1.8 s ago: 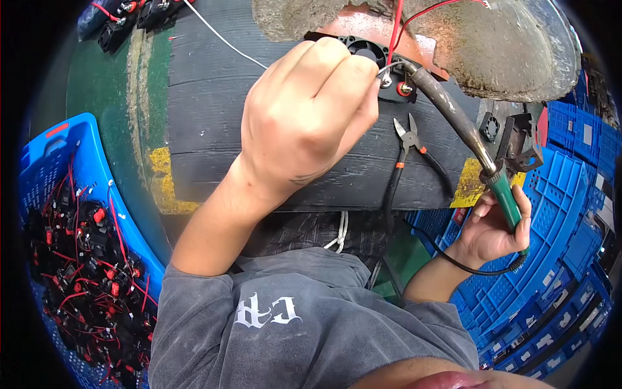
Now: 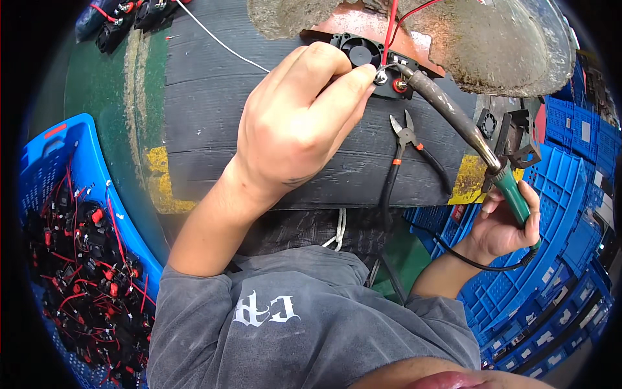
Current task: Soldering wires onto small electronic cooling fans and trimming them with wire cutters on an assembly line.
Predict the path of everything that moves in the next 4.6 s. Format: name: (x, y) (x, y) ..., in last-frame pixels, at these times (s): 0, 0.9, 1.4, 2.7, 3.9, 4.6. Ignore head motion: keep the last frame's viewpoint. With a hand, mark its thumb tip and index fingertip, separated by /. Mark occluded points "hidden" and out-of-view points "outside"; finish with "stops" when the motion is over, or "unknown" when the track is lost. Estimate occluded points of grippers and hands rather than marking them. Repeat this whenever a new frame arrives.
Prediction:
right hand: (539, 219)/(520, 179) (531, 227)/(519, 185) (529, 222)/(513, 184) (527, 220)/(511, 183) (527, 214)/(513, 173) (528, 214)/(512, 175)

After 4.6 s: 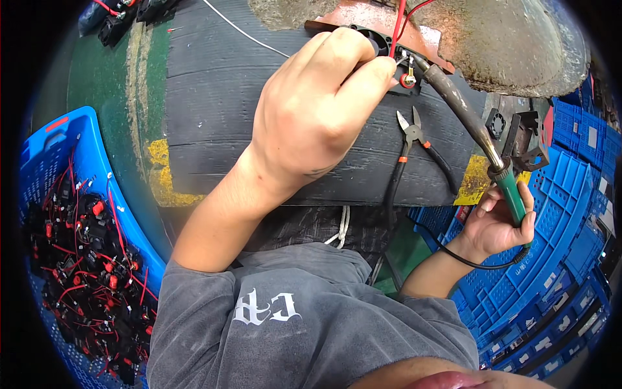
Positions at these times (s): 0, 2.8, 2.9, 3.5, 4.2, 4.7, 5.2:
green-handled soldering iron: (487, 145) (489, 146) (489, 146) (492, 146) (512, 226) (488, 231) (488, 233)
silver solder wire: hidden hidden (256, 41) (257, 42) (173, 22) (195, 33) (200, 39)
right hand: (534, 218)/(520, 178) (535, 217)/(521, 176) (535, 216)/(521, 175) (535, 219)/(523, 179) (512, 279)/(515, 254) (491, 275)/(492, 253) (495, 278)/(495, 255)

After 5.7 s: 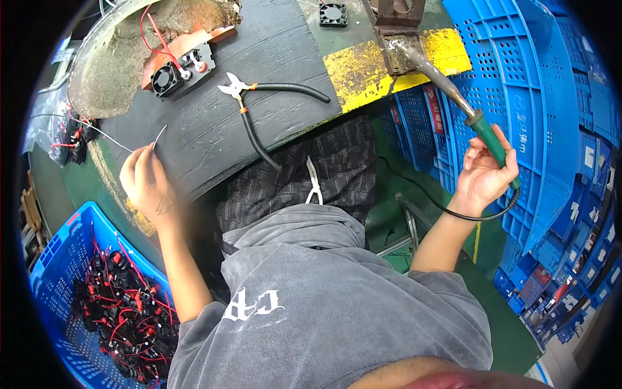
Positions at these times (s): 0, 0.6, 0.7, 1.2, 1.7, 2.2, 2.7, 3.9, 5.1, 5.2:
green-handled soldering iron: (461, 102) (473, 107) (472, 107) (460, 94) (360, 54) (348, 51) (345, 52) (344, 54) stops
silver solder wire: (113, 139) (116, 141) (113, 143) (104, 149) (101, 132) (105, 123) hidden (108, 122) stops
left hand: (153, 155)/(150, 144) (154, 154)/(150, 143) (152, 156)/(148, 146) (169, 142)/(158, 133) (183, 98)/(171, 85) (186, 95)/(174, 79) unknown
right hand: (515, 153)/(492, 125) (527, 149)/(503, 123) (528, 149)/(503, 122) (528, 175)/(507, 135) (451, 82)/(401, 53) (437, 64)/(387, 46) (432, 65)/(383, 45) (429, 70)/(383, 48) (423, 73)/(380, 52) (422, 73)/(380, 52)

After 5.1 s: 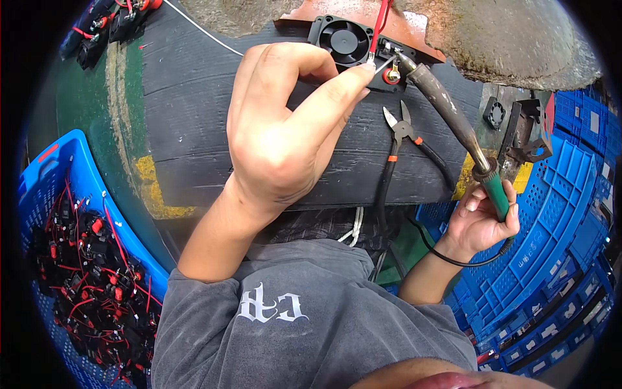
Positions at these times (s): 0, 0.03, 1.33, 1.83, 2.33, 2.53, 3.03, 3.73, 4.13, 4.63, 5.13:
green-handled soldering iron: (472, 146) (472, 146) (482, 151) (467, 132) (461, 127) (464, 128) (463, 119) (456, 110) (455, 110) (456, 110) (462, 105)
silver solder wire: (215, 40) (215, 40) (197, 44) (147, 61) (160, 89) stops
black fan panel with red wires: (363, 52) (363, 52) (363, 52) (363, 52) (364, 54) (369, 54) (310, 197) (84, 80) (96, 67) (94, 76) (89, 83)
left hand: (343, 87)/(367, 66) (343, 87)/(367, 66) (329, 87)/(344, 67) (277, 74)/(296, 40) (323, 65)/(342, 14) (332, 61)/(348, 15) (266, 213)/(267, 159) (93, 88)/(75, 82) (105, 74)/(86, 72) (103, 78)/(87, 71) (77, 225)/(63, 217)
right hand: (517, 213)/(506, 178) (517, 213)/(506, 178) (518, 213)/(509, 183) (506, 195)/(496, 161) (497, 186)/(483, 151) (496, 187)/(486, 152) (494, 183)/(485, 148) (493, 178)/(483, 145) (496, 181)/(485, 148) (496, 180)/(484, 146) (497, 176)/(485, 141)

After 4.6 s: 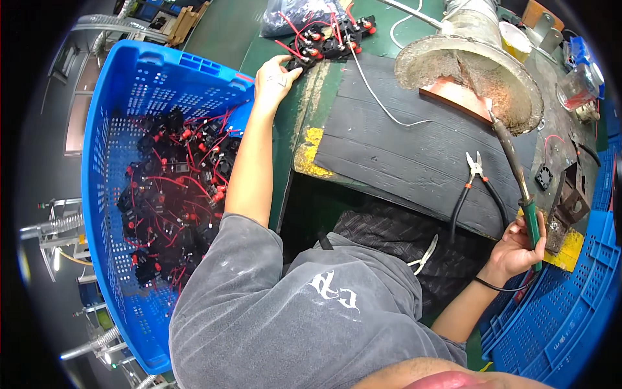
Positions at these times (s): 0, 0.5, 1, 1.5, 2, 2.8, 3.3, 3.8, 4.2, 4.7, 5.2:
green-handled soldering iron: (519, 177) (526, 178) (525, 176) (524, 177) (524, 176) (527, 182) (522, 183) (522, 184) (522, 185) (524, 186) (528, 188)
black fan panel with red wires: hidden hidden hidden hidden (160, 139) (229, 112) (443, 155) (468, 151) (451, 121) (446, 104) (457, 114)
left hand: (300, 71)/(287, 58) (233, 131)/(223, 120) (169, 134)/(160, 135) (192, 125)/(179, 126) (161, 133)/(163, 135) (187, 106)/(209, 92) (431, 177)/(445, 156) (457, 184)/(473, 166) (437, 152)/(451, 143) (456, 132)/(460, 117) (465, 143)/(477, 126)

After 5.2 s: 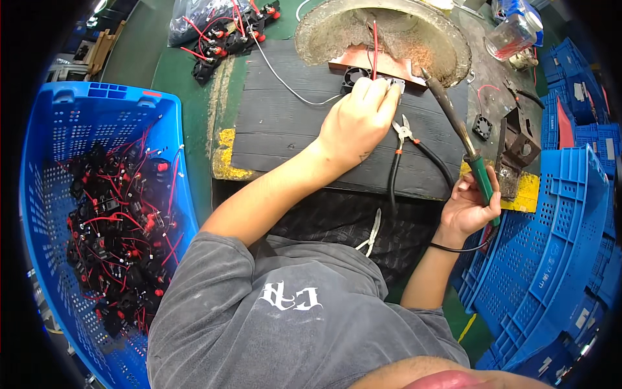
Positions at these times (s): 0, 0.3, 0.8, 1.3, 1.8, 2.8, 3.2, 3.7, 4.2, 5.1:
green-handled soldering iron: (466, 143) (466, 143) (467, 144) (468, 146) (466, 146) (468, 156) (472, 155) (478, 156) (488, 159) (493, 182)
silver solder wire: (282, 81) (282, 81) (282, 81) (282, 81) (275, 66) (282, 66) (285, 66) (283, 63) (284, 62) (290, 58)
left hand: (387, 110)/(397, 90) (388, 115)/(398, 98) (357, 103)/(356, 69) (363, 101)/(370, 69) (339, 102)/(344, 79) (359, 102)/(368, 90) (357, 103)/(366, 87) (353, 103)/(363, 87) (356, 107)/(369, 72) (356, 98)/(377, 69)
right hand: (500, 193)/(488, 164) (500, 195)/(487, 165) (500, 195)/(488, 164) (501, 196)/(488, 166) (501, 198)/(488, 168) (507, 205)/(493, 174) (518, 206)/(501, 172) (526, 209)/(510, 176) (529, 215)/(514, 181) (526, 240)/(516, 206)

